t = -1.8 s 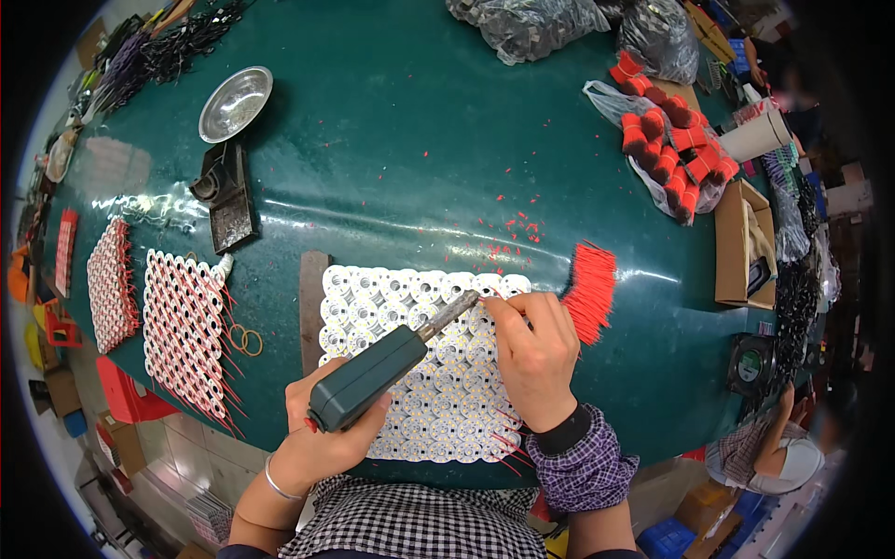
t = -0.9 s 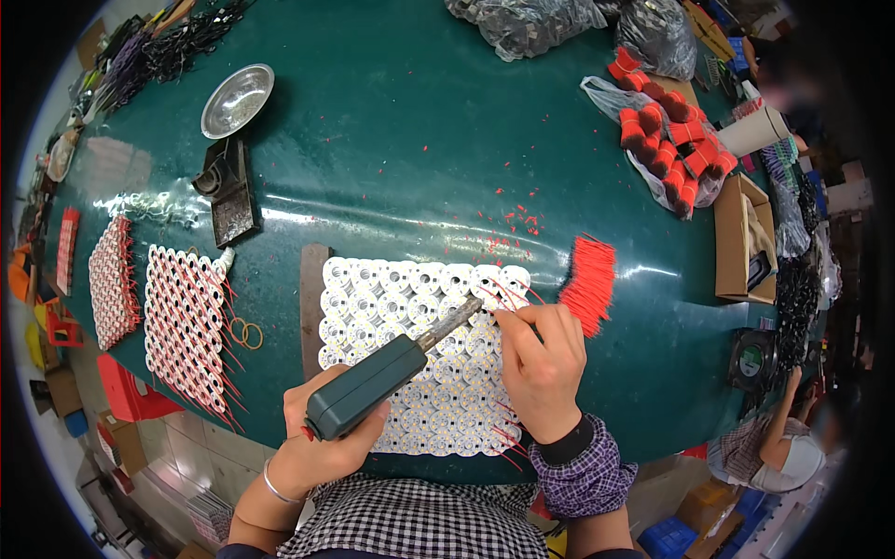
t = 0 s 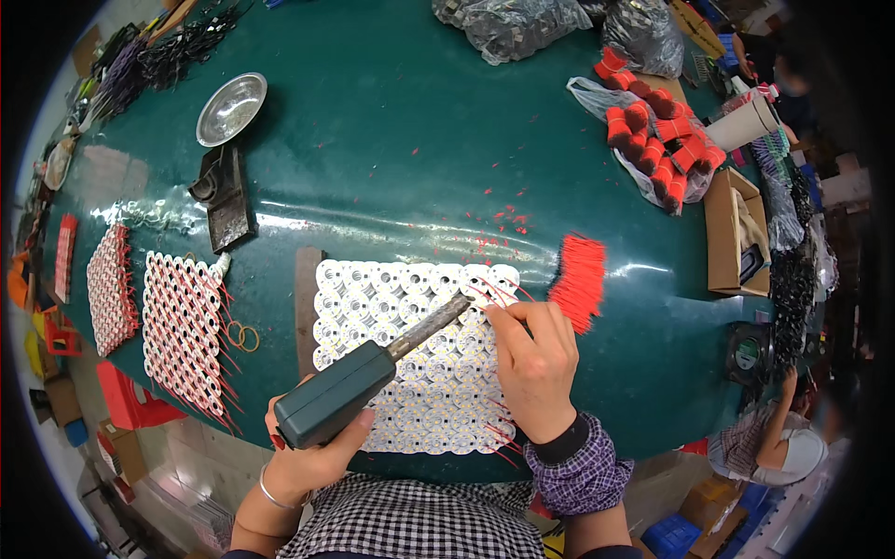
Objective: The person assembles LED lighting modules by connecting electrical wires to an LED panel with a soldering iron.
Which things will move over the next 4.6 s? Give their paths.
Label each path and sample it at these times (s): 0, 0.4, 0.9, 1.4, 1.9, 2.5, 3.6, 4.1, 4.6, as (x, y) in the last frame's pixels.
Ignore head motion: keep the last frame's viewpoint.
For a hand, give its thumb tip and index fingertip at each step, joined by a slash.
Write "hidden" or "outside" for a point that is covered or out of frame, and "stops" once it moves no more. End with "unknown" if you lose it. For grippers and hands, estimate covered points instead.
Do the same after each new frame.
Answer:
dark green soldering gun: (359, 379) (350, 370) (352, 376) (353, 375) (353, 378) (373, 378) (364, 394) (381, 397) (368, 397)
small bunch of red wires: hidden hidden (573, 305) (584, 309) (475, 332) (476, 331) (486, 350) stops
left hand: (364, 416)/(357, 392) (361, 412)/(344, 377) (362, 417)/(345, 385) (363, 413)/(353, 386) (362, 416)/(353, 396) (374, 416)/(369, 398) (368, 428)/(361, 407) (378, 431)/(376, 412) (375, 432)/(372, 418)
right hand: (499, 329)/(498, 315) (576, 314)/(581, 302) (577, 308)/(580, 302) (592, 314)/(592, 304) (498, 351)/(490, 330) (501, 348)/(493, 327) (507, 366)/(503, 348) stops

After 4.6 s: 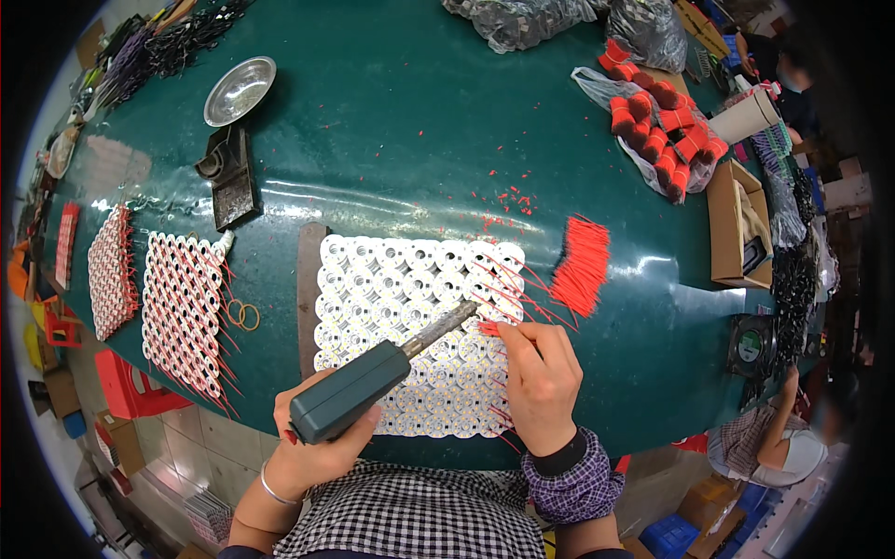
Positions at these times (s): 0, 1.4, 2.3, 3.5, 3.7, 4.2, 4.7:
dark green soldering gun: (371, 376) (373, 385) (342, 367) (381, 403) (359, 404) (368, 409) (373, 410)
small bunch of red wires: (491, 328) (473, 333) (480, 339) (485, 351) (484, 352) (479, 359) (473, 356)
left hand: (377, 412)/(374, 397) (373, 417)/(366, 404) (354, 432)/(341, 380) (385, 437)/(381, 419) (370, 441)/(362, 420) (374, 440)/(368, 416) (373, 441)/(372, 421)
right hand: (512, 346)/(508, 325) (497, 351)/(490, 328) (500, 353)/(497, 334) (505, 366)/(503, 347) (506, 366)/(502, 347) (500, 377)/(496, 357) (493, 372)/(488, 353)

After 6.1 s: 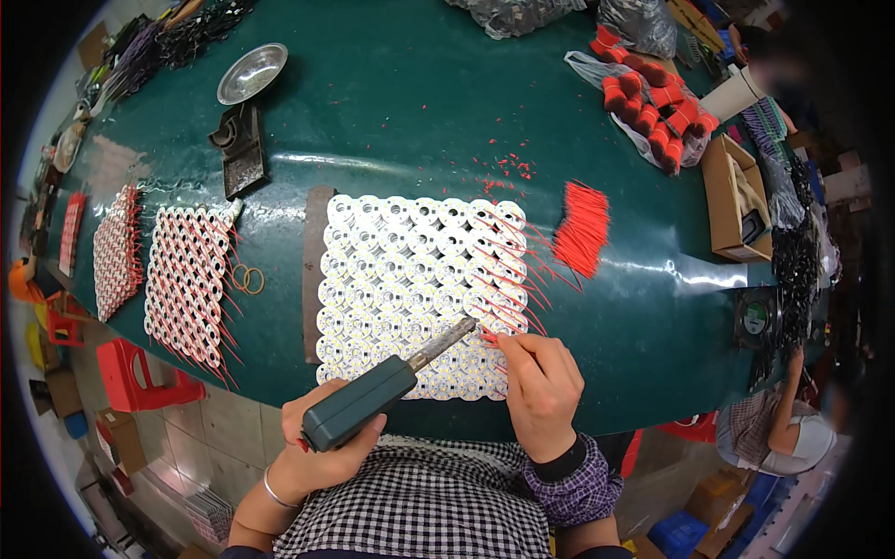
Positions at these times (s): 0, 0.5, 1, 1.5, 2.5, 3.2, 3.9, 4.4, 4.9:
dark green soldering gun: (379, 387) (385, 387) (376, 389) (385, 389) (366, 393) (372, 398) (360, 406) (380, 414) (384, 412)
small bunch of red wires: (491, 338) (490, 338) (492, 336) (490, 340) (486, 349) (480, 345) (486, 372) (486, 366) (485, 364)
left hand: (378, 420)/(376, 397) (382, 417)/(378, 405) (379, 420)/(374, 405) (383, 417)/(378, 404) (369, 427)/(366, 401) (372, 425)/(367, 413) (365, 436)/(360, 413) (378, 442)/(373, 426) (380, 438)/(373, 426)
right hand: (511, 359)/(507, 335) (510, 354)/(507, 339) (510, 355)/(508, 335) (510, 357)/(507, 339) (501, 361)/(500, 347) (500, 360)/(497, 343) (507, 388)/(505, 372) (502, 382)/(500, 368) (500, 379)/(499, 367)

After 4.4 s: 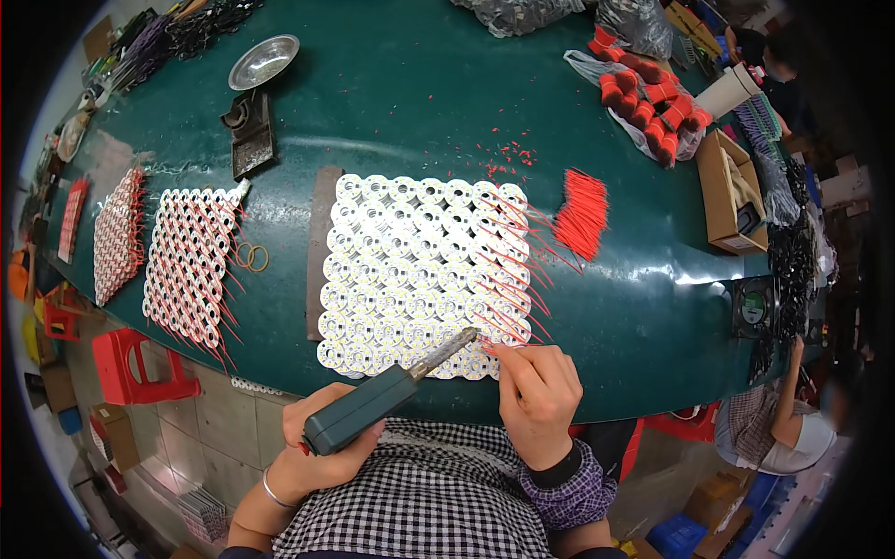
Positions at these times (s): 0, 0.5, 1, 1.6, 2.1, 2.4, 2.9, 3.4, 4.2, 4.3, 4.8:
dark green soldering gun: (380, 394) (384, 392) (363, 395) (372, 401) (357, 403) (366, 409) (375, 416) (377, 413) (363, 419) stops
small bunch of red wires: (488, 347) (487, 345) (490, 352) (487, 355) (489, 363) (487, 367) (485, 366) (484, 366) (474, 370) stops
left hand: (377, 424)/(373, 406) (380, 420)/(373, 406) (368, 424)/(363, 405) (370, 428)/(361, 414) (363, 436)/(357, 415) (368, 440)/(364, 417) (375, 444)/(370, 425) (374, 441)/(365, 430) (364, 446)/(357, 427) stops

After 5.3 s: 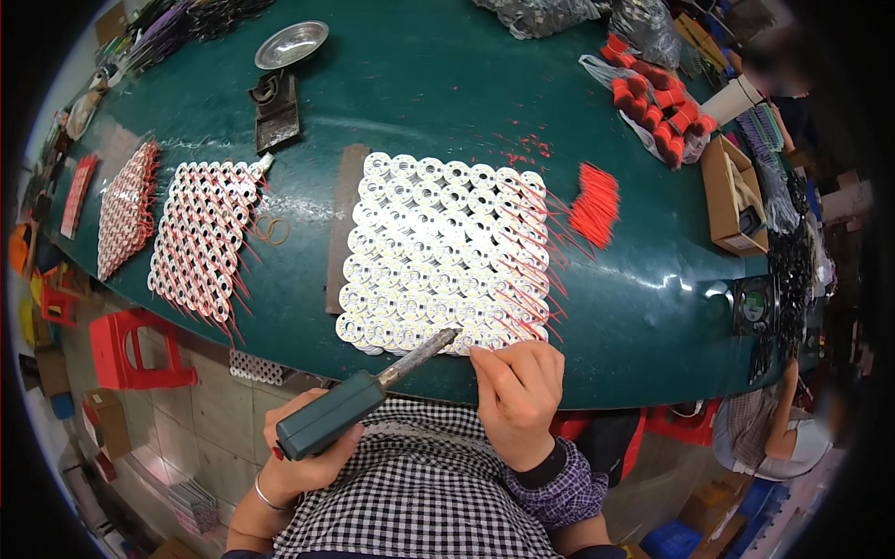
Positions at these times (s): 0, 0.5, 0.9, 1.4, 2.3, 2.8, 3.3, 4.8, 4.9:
dark green soldering gun: (351, 400) (360, 405) (349, 406) (348, 398) (345, 395) (344, 395) (346, 394) (370, 395) (357, 391)
short red wire: hidden hidden hidden hidden (530, 321) (545, 322) (587, 317) (484, 350) (485, 349)
right hand: (482, 364)/(481, 352) (477, 362)/(476, 349) (477, 360)/(477, 349) (530, 340)/(532, 329) (538, 326)/(545, 316) (554, 330)/(556, 317) (594, 341)/(594, 333) (498, 356)/(503, 359) (499, 354)/(503, 358)

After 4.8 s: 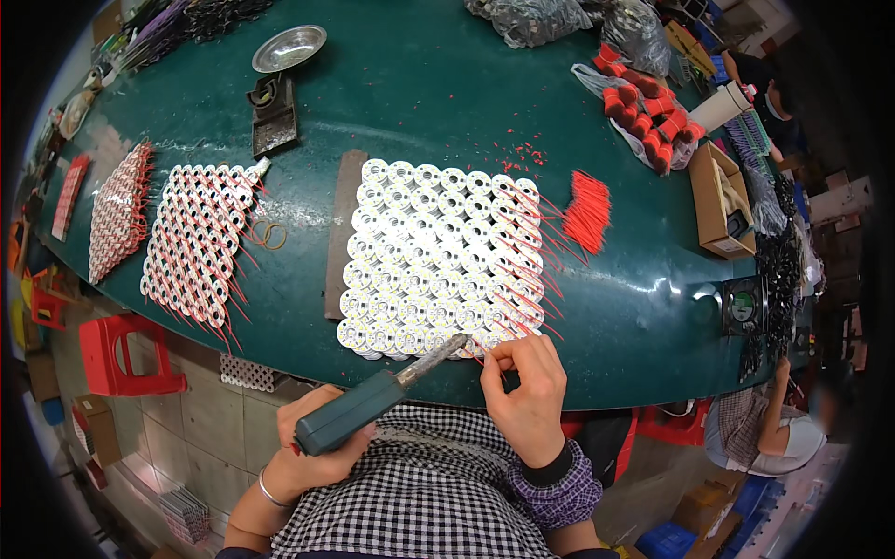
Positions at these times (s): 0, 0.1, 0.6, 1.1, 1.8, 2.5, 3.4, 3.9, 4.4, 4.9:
dark green soldering gun: (369, 400) (356, 396) (316, 322) (329, 312) (327, 311) (324, 315) (333, 316) (334, 316) (326, 318) (332, 338)
small bunch of red wires: hidden hidden hidden hidden hidden hidden (583, 220) (583, 216) (588, 212) (492, 322)
left hand: (370, 429)/(358, 413) (365, 430)/(354, 411) (308, 394)/(330, 349) (326, 375)/(336, 339) (330, 371)/(335, 339) (329, 379)/(333, 342) (335, 376)/(338, 340) (339, 376)/(345, 343) (334, 384)/(336, 343) (346, 400)/(333, 343)
right hand: (494, 359)/(500, 362) (495, 358)/(500, 361) (507, 362)/(513, 362) (589, 223)/(591, 213) (588, 220)/(589, 214) (593, 219)/(593, 217) (587, 225)/(586, 217) (589, 223)/(587, 220) (598, 224)/(595, 210) (513, 336)/(503, 315)

